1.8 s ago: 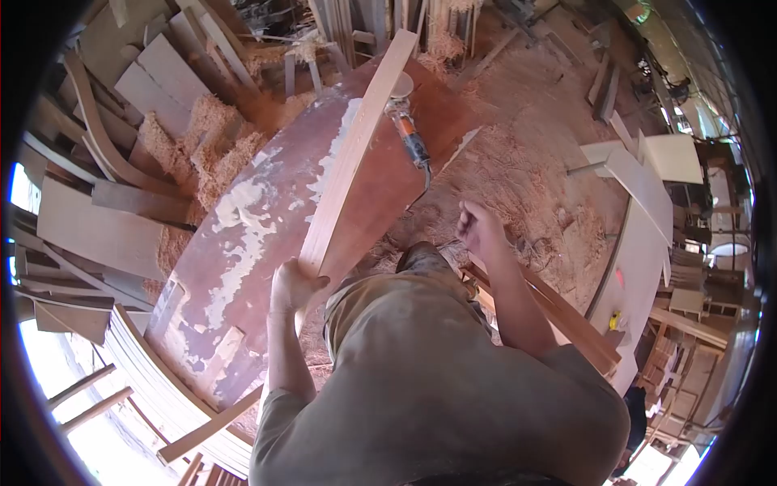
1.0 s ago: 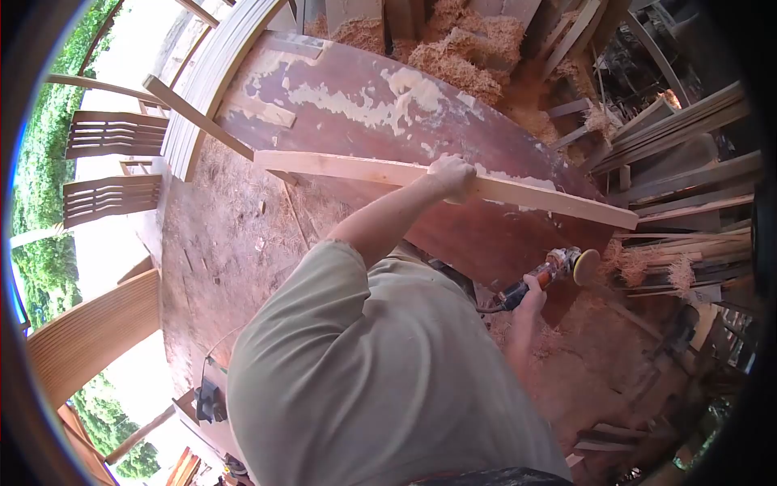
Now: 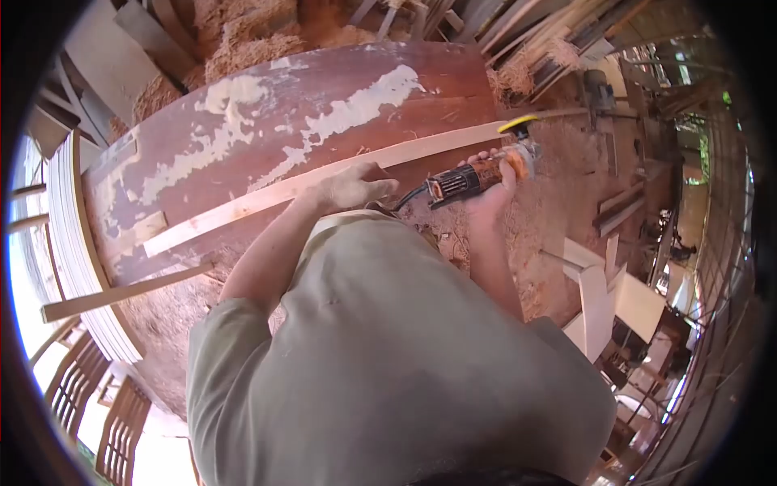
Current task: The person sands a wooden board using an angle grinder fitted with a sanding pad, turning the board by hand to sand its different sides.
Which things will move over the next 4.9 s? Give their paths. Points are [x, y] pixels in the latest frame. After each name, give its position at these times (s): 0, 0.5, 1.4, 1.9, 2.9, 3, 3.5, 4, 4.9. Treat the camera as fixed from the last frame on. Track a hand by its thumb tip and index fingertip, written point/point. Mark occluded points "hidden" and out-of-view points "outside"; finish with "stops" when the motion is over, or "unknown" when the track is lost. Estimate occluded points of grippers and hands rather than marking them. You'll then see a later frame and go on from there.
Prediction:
long pale wooden board: [340, 173] [342, 165] [303, 183] [307, 193] [318, 176] [314, 167] stops
angle grinder with yellow sanding pad: [486, 174] [483, 174] [481, 168] [534, 151] [412, 186] [377, 195] [291, 223] [412, 189] [514, 160]
left hand: [382, 185]/[372, 175] [394, 188]/[388, 186] [333, 137]/[318, 152] [330, 139]/[319, 157] [343, 166]/[337, 177] [350, 192]/[349, 207] [273, 208]/[293, 223] [399, 171]/[390, 190] [502, 142]/[490, 156]
right hand: [506, 162]/[494, 154] [489, 158]/[489, 159] [453, 172]/[464, 168] [512, 153]/[512, 152] [396, 188]/[414, 175] [364, 199]/[383, 183] [288, 233]/[296, 218] [394, 189]/[395, 184] [499, 158]/[493, 159]

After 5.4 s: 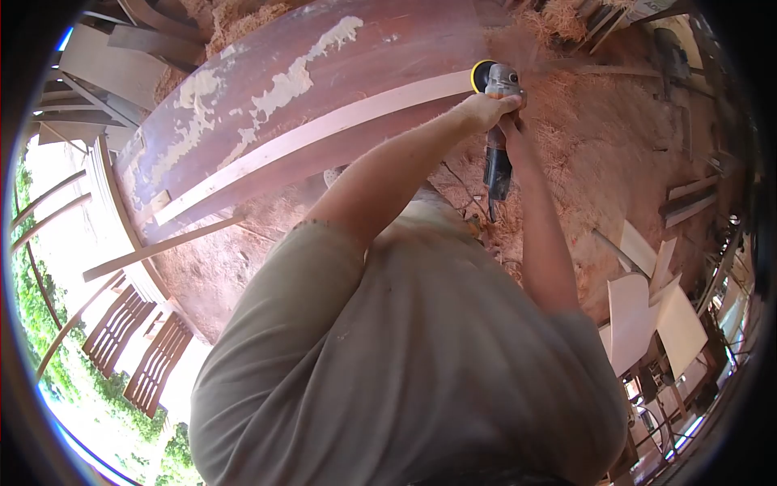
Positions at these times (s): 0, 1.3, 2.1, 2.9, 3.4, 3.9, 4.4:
angle grinder with yellow sanding pad: [499, 122] [251, 197] [392, 151] [493, 128] [469, 126] [508, 124] [516, 123]
left hand: [519, 99]/[511, 112] [229, 190]/[253, 185] [375, 139]/[387, 156] [252, 137]/[266, 144] [249, 138]/[259, 146] [251, 139]/[262, 146] [267, 129]/[275, 133]
right hand: [497, 110]/[489, 118] [236, 208]/[260, 187] [373, 153]/[404, 136] [478, 120]/[492, 111] [456, 122]/[474, 113] [495, 119]/[506, 113] [504, 115]/[515, 109]

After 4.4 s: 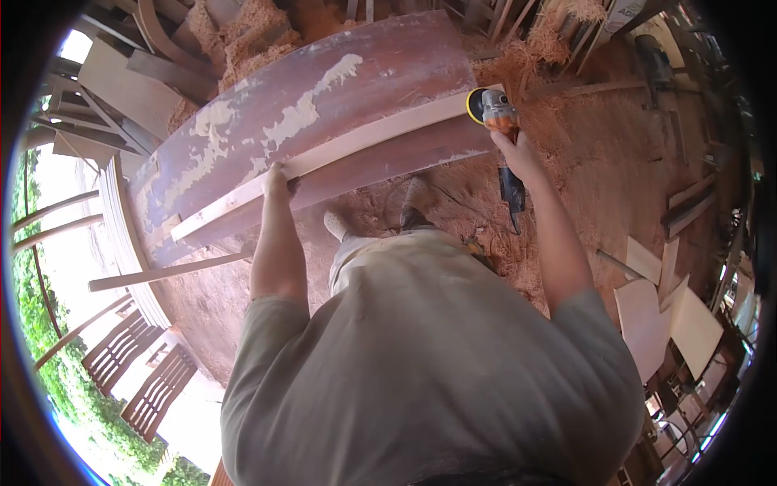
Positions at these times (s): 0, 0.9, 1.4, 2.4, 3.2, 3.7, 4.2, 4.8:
long pale wooden board: [318, 157] [316, 155] [293, 158] [295, 159] [320, 161] [321, 164] [329, 162] [317, 161]
angle grinder with yellow sanding pad: [505, 141] [343, 179] [287, 196] [286, 192] [425, 138] [490, 122] [524, 113] [422, 147]
left hand: [277, 159]/[285, 164] [244, 181]/[252, 193] [215, 196]/[230, 202] [198, 206]/[217, 208] [258, 144]/[264, 156] [257, 146]/[261, 158] [257, 145]/[264, 159] [261, 145]/[269, 157]
right hand: [493, 134]/[503, 129] [324, 184]/[346, 162] [269, 203]/[293, 179] [270, 201]/[295, 175] [404, 136]/[425, 129] [474, 116]/[486, 113] [513, 98]/[519, 104] [407, 139]/[426, 137]

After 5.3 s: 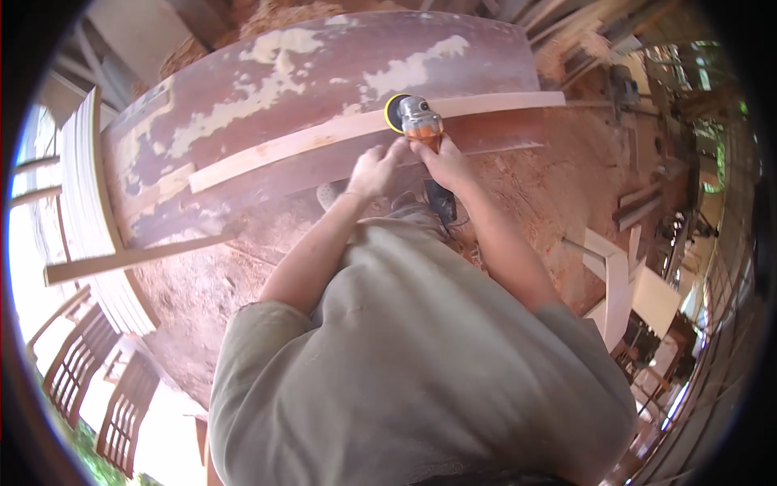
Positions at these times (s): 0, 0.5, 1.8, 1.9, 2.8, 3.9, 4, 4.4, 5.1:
angle grinder with yellow sanding pad: [429, 148] [336, 169] [475, 141] [462, 147] [249, 183] [345, 155] [369, 152] [328, 165] [233, 193]
left hand: [400, 142]/[393, 159] [321, 165]/[337, 179] [483, 125]/[466, 140] [473, 131]/[459, 148] [223, 172]/[255, 172] [330, 135]/[350, 143] [360, 130]/[376, 139] [313, 147]/[335, 157] [208, 186]/[237, 183]
right hand: [415, 144]/[431, 136] [319, 173]/[340, 154] [473, 138]/[462, 137] [462, 142]/[454, 139] [238, 184]/[249, 177] [334, 154]/[337, 150] [359, 153]/[360, 148] [320, 164]/[324, 159] [218, 200]/[231, 189]

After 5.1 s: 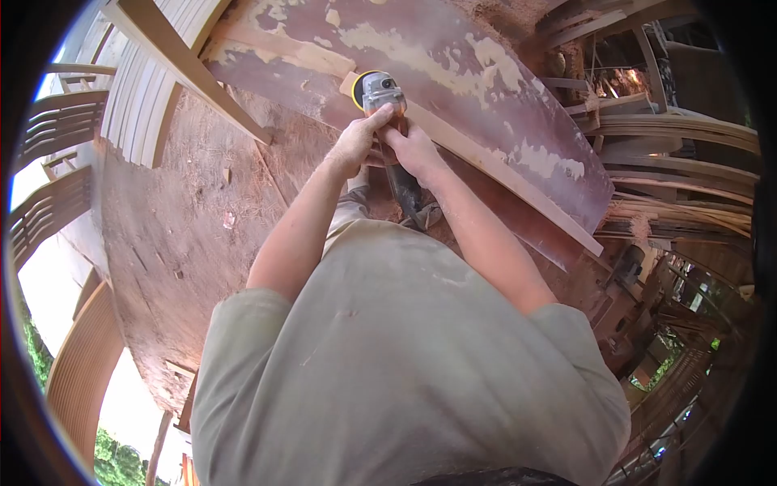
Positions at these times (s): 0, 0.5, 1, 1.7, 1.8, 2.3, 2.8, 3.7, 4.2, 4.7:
long pale wooden board: [483, 158] [483, 158] [483, 158] [481, 159] [483, 158] [489, 162] [501, 167] [559, 227] stops
angle grinder with yellow sanding pad: [392, 131] [372, 126] [463, 185] [546, 241] [551, 243] [579, 258] [579, 283] [617, 277] [589, 227] [568, 192]
left hand: [389, 106]/[395, 124] [365, 99]/[377, 114] [472, 165]/[465, 180] [530, 183]/[503, 157] [525, 183]/[500, 155] [513, 181]/[486, 156] [519, 184]/[493, 154] [592, 293]/[589, 276] [574, 245]/[565, 234] [551, 212]/[546, 198]
right hand: [381, 124]/[384, 124] [358, 124]/[378, 120] [452, 173]/[470, 176] [547, 236]/[548, 238] [552, 238]/[552, 240] [582, 257]/[578, 255] [602, 272]/[596, 272] [616, 291]/[612, 278] [579, 343]/[579, 342] [541, 351]/[555, 360]

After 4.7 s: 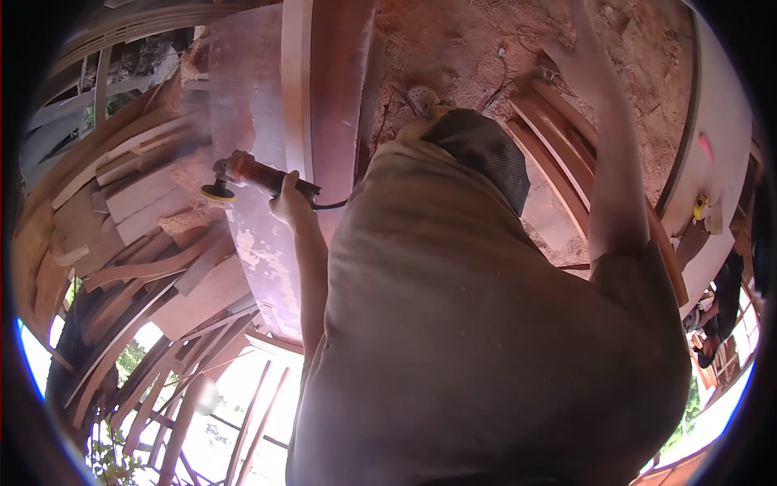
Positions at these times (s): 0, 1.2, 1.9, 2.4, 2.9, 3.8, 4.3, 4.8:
right hand: [559, 38]/outside [502, 125]/[489, 114] [498, 147]/[488, 119] stops

